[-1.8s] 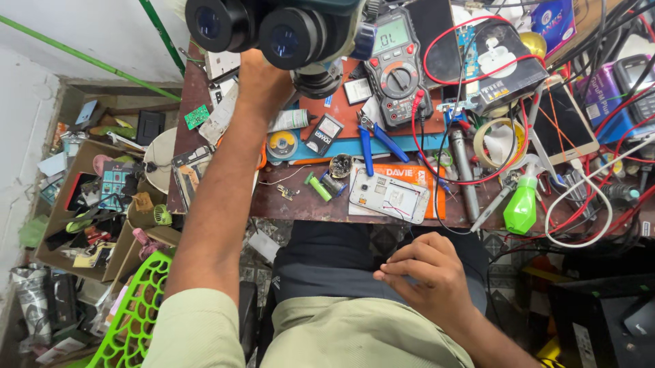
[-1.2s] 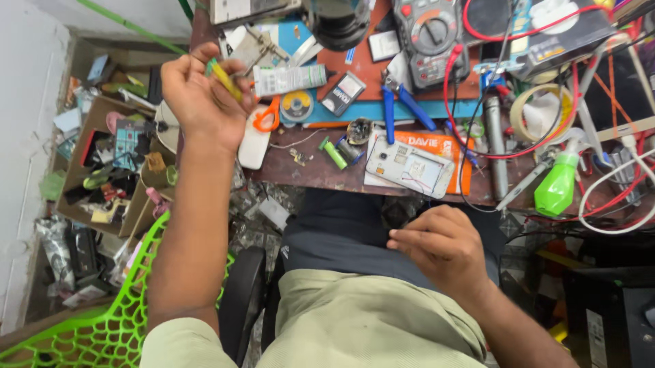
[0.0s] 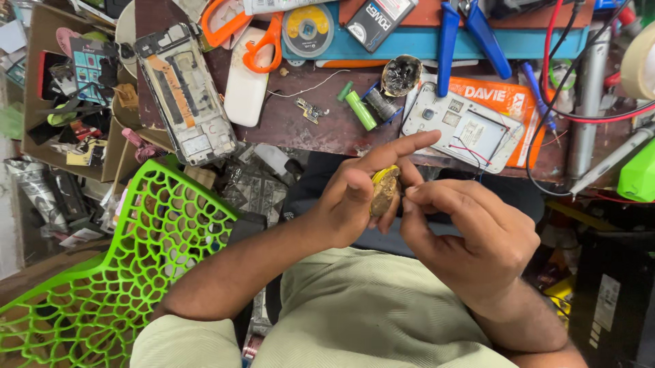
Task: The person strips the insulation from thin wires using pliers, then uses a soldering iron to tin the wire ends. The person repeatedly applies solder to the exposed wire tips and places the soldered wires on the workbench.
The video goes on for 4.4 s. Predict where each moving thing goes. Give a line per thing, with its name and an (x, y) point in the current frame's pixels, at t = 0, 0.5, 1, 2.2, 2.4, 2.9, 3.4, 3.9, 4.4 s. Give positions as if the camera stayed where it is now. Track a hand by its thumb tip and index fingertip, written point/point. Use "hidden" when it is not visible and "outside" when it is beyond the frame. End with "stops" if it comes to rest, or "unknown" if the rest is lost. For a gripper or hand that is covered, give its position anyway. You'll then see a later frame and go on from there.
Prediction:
round yellow flux tin: (384, 190) (389, 201) (390, 202) (323, 139) (296, 124) (321, 103) stops
thin black wire: (402, 189) (406, 195) (400, 195) (467, 178) (476, 180) (464, 176) hidden hidden hidden
left hand: (347, 187)/(430, 137) (358, 202)/(430, 145) (360, 202)/(432, 146) (364, 147)/(353, 102) (329, 107)/(319, 102) (332, 121)/(304, 64) (382, 191)/(384, 186) (352, 141)/(354, 135) (392, 157)/(387, 147)
right hand: (414, 195)/(422, 192) (418, 200)/(426, 197) (407, 198)/(418, 196) (477, 184)/(486, 177) (493, 190)/(504, 180) (484, 195)/(477, 180) (404, 219)/(401, 153) unknown

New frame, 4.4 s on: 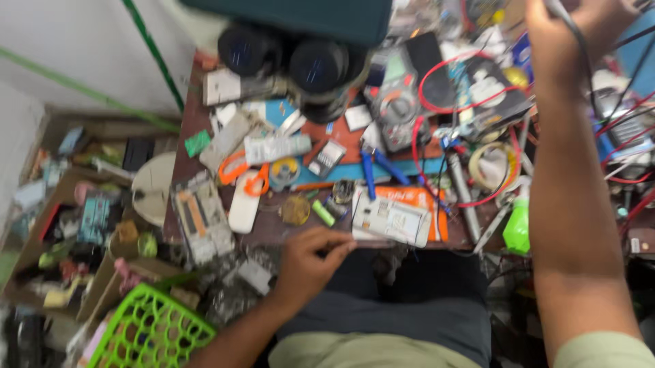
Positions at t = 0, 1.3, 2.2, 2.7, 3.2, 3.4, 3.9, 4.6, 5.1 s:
grey soldering iron: (558, 10) (438, 232) (445, 230) (406, 207) (397, 204) (418, 215) (421, 233) (435, 234) (436, 237)
left hand: (350, 245)/(346, 238) (352, 231)/(345, 226) (349, 218)/(344, 215) (350, 223)/(347, 222) (350, 226)/(345, 221) (340, 233)/(331, 229) (348, 230)/(344, 225) (343, 224)/(339, 218) (344, 227)/(340, 221)
right hand: outside (437, 233)/(446, 226) (448, 234)/(458, 225) (403, 223)/(406, 220) (395, 225)/(398, 219) (412, 237)/(426, 231) (406, 231)/(412, 220) (415, 221)/(423, 224) (414, 223)/(421, 225)

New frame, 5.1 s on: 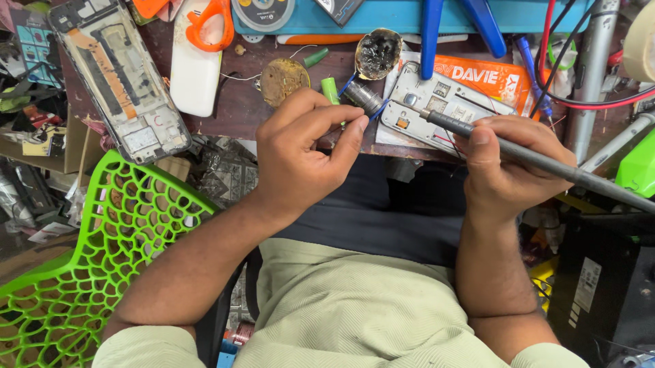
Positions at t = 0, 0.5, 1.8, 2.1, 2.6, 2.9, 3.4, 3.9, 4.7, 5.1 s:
grey soldering iron: (512, 151) (509, 149) (484, 185) (480, 185) (478, 189) (490, 182) (558, 183) (637, 183) (594, 179) outside
thin black wire: (372, 112) (374, 115) (373, 121) (374, 124) (374, 126) (372, 127) (368, 129) hidden hidden hidden
left hand: (363, 119)/(358, 109) (364, 122)/(359, 112) (362, 131)/(356, 135) (364, 137)/(362, 132) (363, 136)/(357, 128) (363, 138)/(357, 132) (358, 138)/(352, 133) (376, 161)/(371, 154) (372, 177)/(386, 172) (376, 193)/(361, 199)
right hand: (481, 124)/(489, 125) (476, 125)/(488, 122) (460, 184)/(488, 166) (455, 182)/(483, 165) (453, 182)/(481, 165) (468, 181)/(498, 159) outside (614, 223)/(645, 189) (578, 213)/(617, 180) outside

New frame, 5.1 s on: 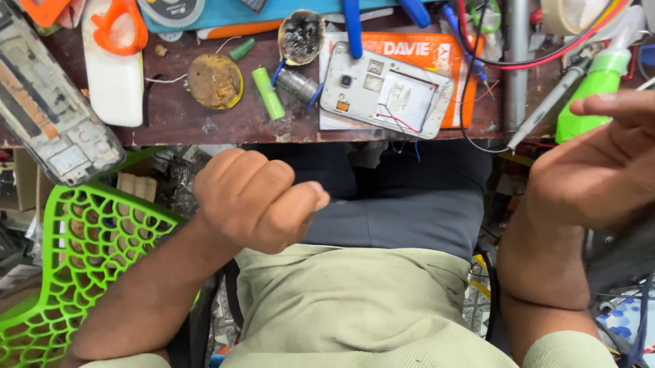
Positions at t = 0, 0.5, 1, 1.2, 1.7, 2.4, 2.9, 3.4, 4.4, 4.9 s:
grey soldering iron: (624, 250) (476, 78) (480, 67) (497, 67) outside (511, 153) (488, 155) (486, 140) (483, 111) (477, 118)
thin black wire: hidden hidden hidden hidden (337, 207) (367, 215) (262, 155) (165, 99) (179, 65) hidden
left hand: (323, 175)/(306, 183) (341, 167)/(299, 203) (350, 181)/(317, 199) (350, 186)/(319, 200) (355, 199)/(327, 204) (377, 234)/(376, 206) (339, 201)/(345, 190) (184, 90)/(178, 74) (202, 58)/(190, 48) (186, 51)/(175, 36)
right hand: outside/(654, 82) (429, 93)/(454, 103) (429, 84)/(458, 90) (440, 81)/(472, 86) (631, 87)/outside (437, 207)/(518, 195) (412, 208)/(480, 193) (512, 168)/(498, 157) (415, 156)/(467, 149) (414, 158)/(468, 145)

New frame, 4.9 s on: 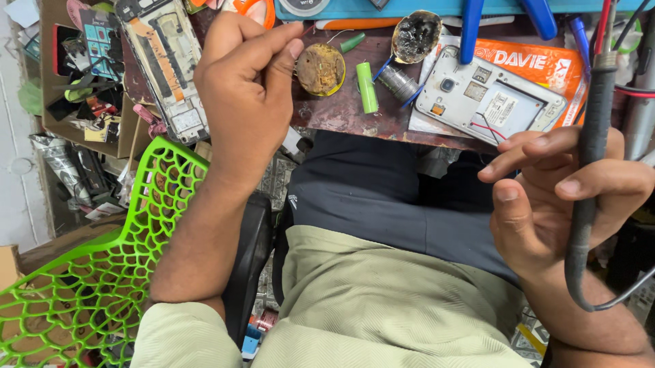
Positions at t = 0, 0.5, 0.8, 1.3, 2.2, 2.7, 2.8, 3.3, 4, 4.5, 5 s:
grey soldering iron: (593, 148) (583, 155) (586, 157) (591, 161) (594, 162) (599, 173) (597, 177) (559, 221) (530, 237) (532, 233) (534, 231)
thin red wire: hidden hidden hidden hidden hidden (398, 191) (404, 193) (389, 193) (384, 208) stops
left hand: (300, 41)/(296, 27) (298, 47)/(287, 31) (282, 44)/(280, 43) (308, 37)/(297, 45) (313, 38)/(303, 34) (414, 169)/(417, 149) (418, 188)/(428, 166) (405, 186)/(408, 164) (412, 187)/(406, 171) (415, 190)/(405, 174) (414, 190)/(407, 169)
right hand: (504, 178)/(573, 176) (499, 183)/(566, 181) (501, 183)/(568, 182) (503, 189)/(573, 188) (503, 195)/(576, 192) (492, 205)/(575, 201) (528, 213)/(580, 201) (540, 243)/(585, 212) (509, 253)/(553, 230) (517, 257)/(568, 227) (519, 256)/(567, 226)

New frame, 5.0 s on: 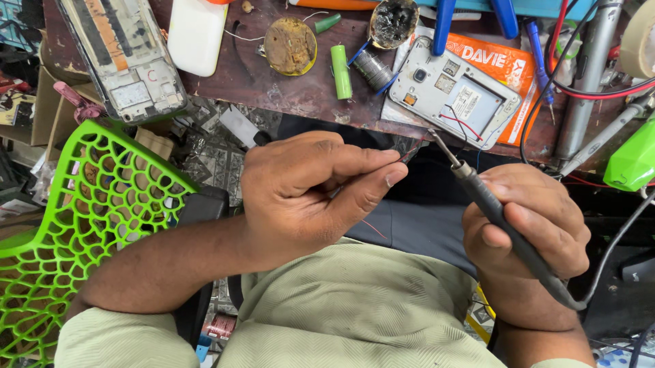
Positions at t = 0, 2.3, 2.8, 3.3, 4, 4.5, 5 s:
grey soldering iron: (497, 215) hidden hidden outside outside outside (627, 189)
thin blue wire: (478, 159) (478, 159) (508, 177) (548, 200) (532, 171) (546, 183) (527, 176)
left hand: (393, 174)/(387, 153) outside (466, 168)/(479, 155) (493, 225)/(526, 231) (450, 167)/(447, 156) (488, 191)/(500, 174) (493, 183)/(500, 163)
right hand: (485, 239)/(526, 209) outside outside outside outside (542, 215)/(645, 236) (519, 170)/(615, 210)

